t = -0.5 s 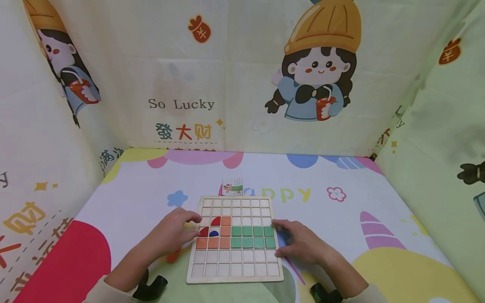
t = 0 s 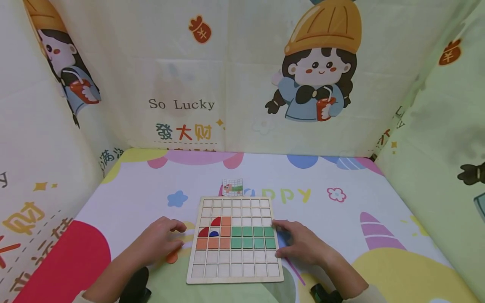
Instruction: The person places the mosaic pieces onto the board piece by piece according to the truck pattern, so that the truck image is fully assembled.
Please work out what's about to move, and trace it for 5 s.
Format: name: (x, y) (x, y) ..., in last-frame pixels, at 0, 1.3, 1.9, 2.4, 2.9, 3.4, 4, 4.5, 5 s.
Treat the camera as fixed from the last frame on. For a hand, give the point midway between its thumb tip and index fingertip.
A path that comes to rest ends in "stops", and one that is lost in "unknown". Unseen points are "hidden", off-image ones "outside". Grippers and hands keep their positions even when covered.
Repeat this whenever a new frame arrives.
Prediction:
orange round mosaic piece: hidden (177, 244) (179, 242) (180, 239) (188, 236) (202, 236) (217, 239) (229, 241) (242, 244)
left hand: (184, 241) (178, 247) (179, 246) (181, 242) (189, 239) (203, 238) (218, 240) (230, 244) (242, 246)

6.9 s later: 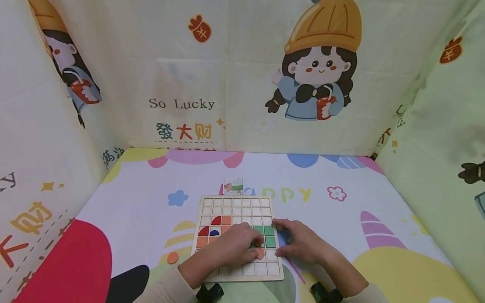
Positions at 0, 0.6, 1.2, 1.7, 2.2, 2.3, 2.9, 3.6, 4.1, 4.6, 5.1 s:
left hand: (262, 254) (261, 258) (260, 255) (237, 240) (209, 239) (206, 240) (186, 245) (178, 254) (177, 257) stops

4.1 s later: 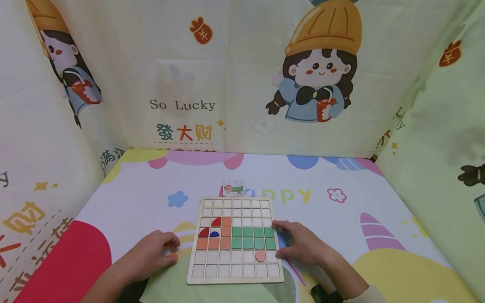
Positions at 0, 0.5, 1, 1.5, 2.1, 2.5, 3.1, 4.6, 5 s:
orange round mosaic piece: (173, 258) (173, 257) (173, 257) (173, 258) (173, 259) (174, 257) (182, 254) (208, 255) (210, 256)
left hand: (176, 258) (175, 260) (174, 260) (175, 262) (175, 262) (177, 260) (186, 256) (210, 257) (212, 259)

